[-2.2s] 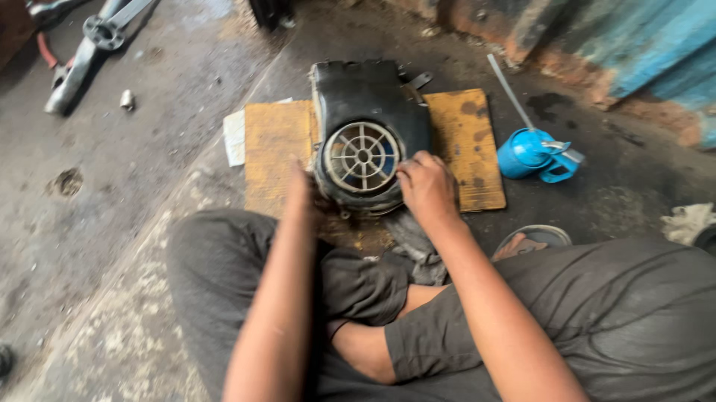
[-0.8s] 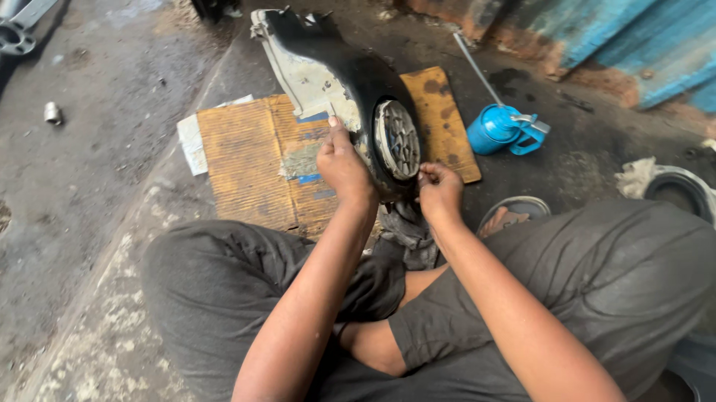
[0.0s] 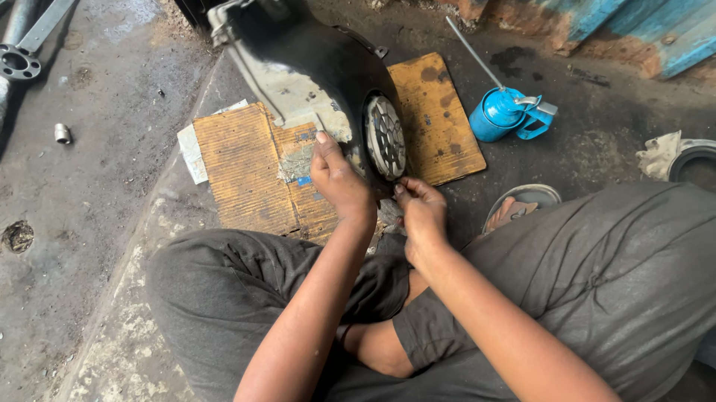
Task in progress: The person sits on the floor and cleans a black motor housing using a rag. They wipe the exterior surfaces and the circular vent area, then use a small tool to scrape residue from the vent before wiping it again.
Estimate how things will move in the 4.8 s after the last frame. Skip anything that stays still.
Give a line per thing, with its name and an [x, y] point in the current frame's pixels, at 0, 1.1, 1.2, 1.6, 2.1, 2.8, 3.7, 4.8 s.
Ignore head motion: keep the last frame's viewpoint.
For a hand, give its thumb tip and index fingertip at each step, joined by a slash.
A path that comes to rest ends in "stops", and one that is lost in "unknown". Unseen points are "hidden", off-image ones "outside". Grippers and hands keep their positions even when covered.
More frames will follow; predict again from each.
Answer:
black motor housing with round vent: [322, 89] [301, 187] [292, 191] [263, 185] [246, 196] [254, 171] [282, 185] [282, 189]
dirty gray rag: [390, 221] [420, 230] [423, 240] [420, 228] [403, 224] [397, 205] [376, 213] [389, 222]
left hand: [319, 136]/[342, 157] [376, 219]/[382, 213] [375, 218]/[379, 219] [384, 214]/[378, 199] [392, 195]/[390, 177] [374, 179]/[368, 172] [345, 169]/[348, 152] [350, 172]/[358, 160]
right hand: [396, 188]/[395, 184] [411, 173]/[412, 169] [410, 166]/[412, 161] [408, 155]/[408, 148] [403, 159]/[397, 151] [430, 149]/[430, 132] [377, 159]/[381, 142] [383, 146]/[392, 138]

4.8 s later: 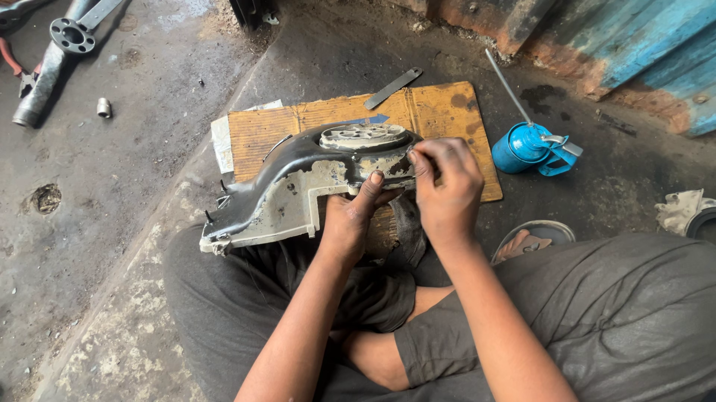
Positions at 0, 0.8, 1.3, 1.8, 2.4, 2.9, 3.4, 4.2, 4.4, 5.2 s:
black motor housing with round vent: [308, 182] [310, 180] [305, 179] [301, 179] [296, 174] [295, 147] [297, 163] [303, 171] [306, 173] [310, 171]
dirty gray rag: [408, 229] [411, 221] [398, 210] [395, 214] [390, 205] [412, 212] [410, 216] [406, 224] [405, 226] [397, 215]
left hand: [376, 175]/[385, 165] [374, 178]/[382, 172] [376, 179]/[386, 178] [385, 183]/[387, 188] [385, 193]/[382, 191] [380, 205]/[374, 192] [380, 209]/[375, 198] [387, 187]/[389, 182] [390, 188]/[394, 184] [393, 184]/[395, 191]
right hand: [413, 153]/[423, 147] [429, 154]/[432, 150] [405, 167]/[408, 166] [404, 163]/[405, 162] [396, 175]/[398, 170] [416, 174]/[419, 168] [391, 180]/[392, 174] [382, 174]/[384, 169] [402, 165]/[403, 160] [401, 157]/[404, 154]

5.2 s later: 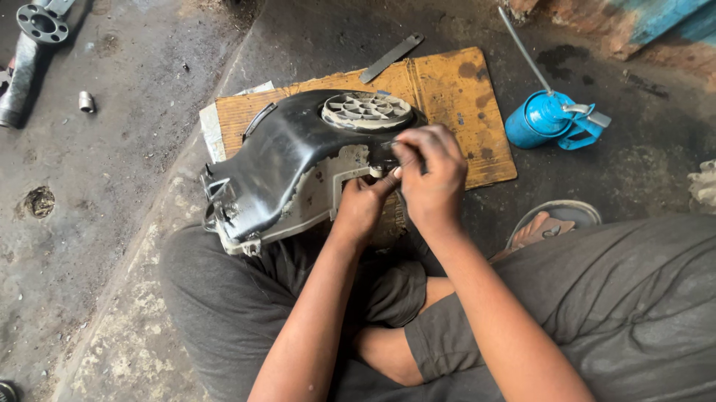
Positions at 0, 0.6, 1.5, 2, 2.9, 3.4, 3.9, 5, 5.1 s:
dirty gray rag: [401, 207] [413, 206] [404, 183] [416, 144] [389, 171] [410, 178] [408, 173] [401, 164] [400, 163]
left hand: [396, 171]/[397, 178] [373, 165]/[382, 149] [339, 186]/[346, 160] [336, 190]/[345, 176] [347, 184]/[355, 171] [325, 180]/[334, 177] [347, 170]/[369, 163] [351, 157]/[364, 183] [357, 161]/[374, 182]
right hand: [402, 144]/[405, 141] [412, 145]/[415, 135] [409, 175]/[412, 172] [424, 143]/[428, 140] [403, 172]/[405, 169] [420, 159]/[417, 151] [418, 153]/[422, 151] [392, 163]/[390, 157] [410, 152]/[411, 146]

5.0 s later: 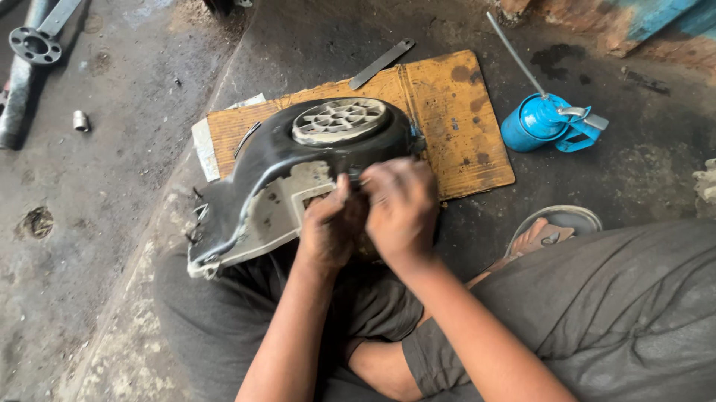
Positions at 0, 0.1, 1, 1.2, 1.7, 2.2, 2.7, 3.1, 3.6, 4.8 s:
black motor housing with round vent: [300, 179] [299, 180] [301, 199] [311, 182] [293, 128] [307, 117] stops
dirty gray rag: [386, 178] [385, 177] [404, 182] [383, 169] [396, 220] [403, 201] [404, 205] [406, 204] [405, 215] [405, 211]
left hand: [337, 171]/[351, 197] [345, 174]/[361, 196] [233, 165]/[261, 141] [262, 153]/[297, 139] [292, 55]/[338, 85] [291, 40]/[325, 73] [305, 45]/[337, 80] [300, 41]/[337, 77] [305, 49]/[318, 88] [304, 59]/[336, 88]
right hand: [376, 177]/[373, 172] [395, 165]/[396, 160] [445, 144]/[459, 126] [396, 179]/[402, 151] [398, 103]/[395, 93] [436, 90]/[434, 81] [418, 81]/[417, 71] [411, 97]/[400, 84] [406, 102]/[409, 99] [402, 106]/[406, 103]

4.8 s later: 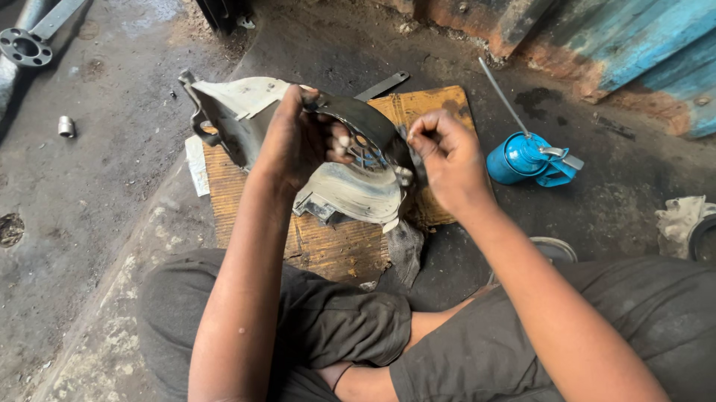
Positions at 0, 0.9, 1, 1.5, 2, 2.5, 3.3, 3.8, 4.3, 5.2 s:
black motor housing with round vent: [308, 147] [303, 141] [311, 127] [331, 97] [326, 101] [323, 104] [289, 131] [245, 111] [220, 111] [302, 153]
dirty gray rag: [405, 243] [424, 182] [413, 199] [397, 191] [388, 204] [400, 223] stops
flat metal scraper blade: [381, 86] [381, 86] [381, 86] [381, 86] [381, 86] [381, 86] [381, 86] [381, 86] [334, 96] [463, 330]
left hand: [311, 87]/[340, 118] [298, 76]/[330, 100] [307, 79]/[334, 95] [255, 73]/[288, 71] [241, 77]/[268, 61] [222, 82]/[248, 60] [186, 126]/[204, 106] [153, 122]/[172, 108] [132, 135]/[152, 119] [233, 192]/[241, 174]
right hand: [405, 140]/[409, 137] [568, 70]/[597, 61] [502, 104]/[519, 91] [465, 111]/[487, 92] [424, 139]/[438, 121] [440, 194]/[434, 189] [527, 122]/[521, 112] [370, 158]/[362, 136] [378, 105]/[365, 101] [420, 162]/[425, 169]

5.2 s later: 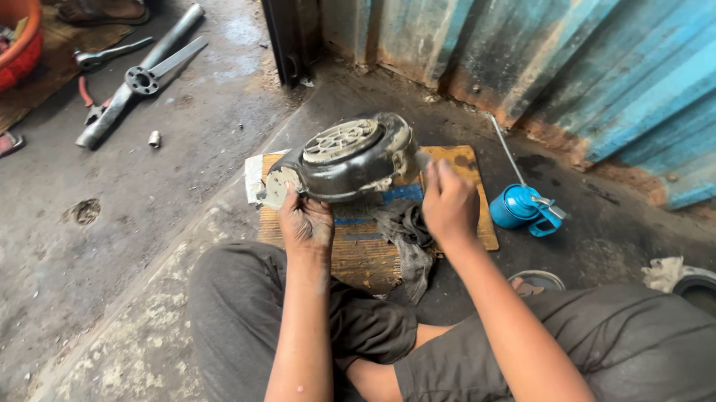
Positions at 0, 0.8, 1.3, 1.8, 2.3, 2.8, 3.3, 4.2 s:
black motor housing with round vent: [341, 162] [347, 166] [372, 168] [403, 171] [399, 161] [393, 158] [404, 156] [404, 147]
flat metal scraper blade: [425, 162] [449, 150] [452, 133] [472, 141] [444, 133] [425, 144] [454, 148] [473, 135]
left hand: [286, 182]/[295, 170] [287, 183]/[300, 171] [289, 171]/[313, 190] [398, 227]/[392, 133] [414, 205]/[394, 127] [407, 202]/[398, 135] [406, 196]/[397, 130] [400, 187]/[394, 121]
right hand: [429, 170]/[431, 179] [449, 165]/[444, 174] [453, 142]/[436, 135] [465, 144]/[452, 139] [464, 186]/[471, 163] [448, 186]/[461, 172] [468, 175]/[466, 177] [468, 180]/[467, 193]

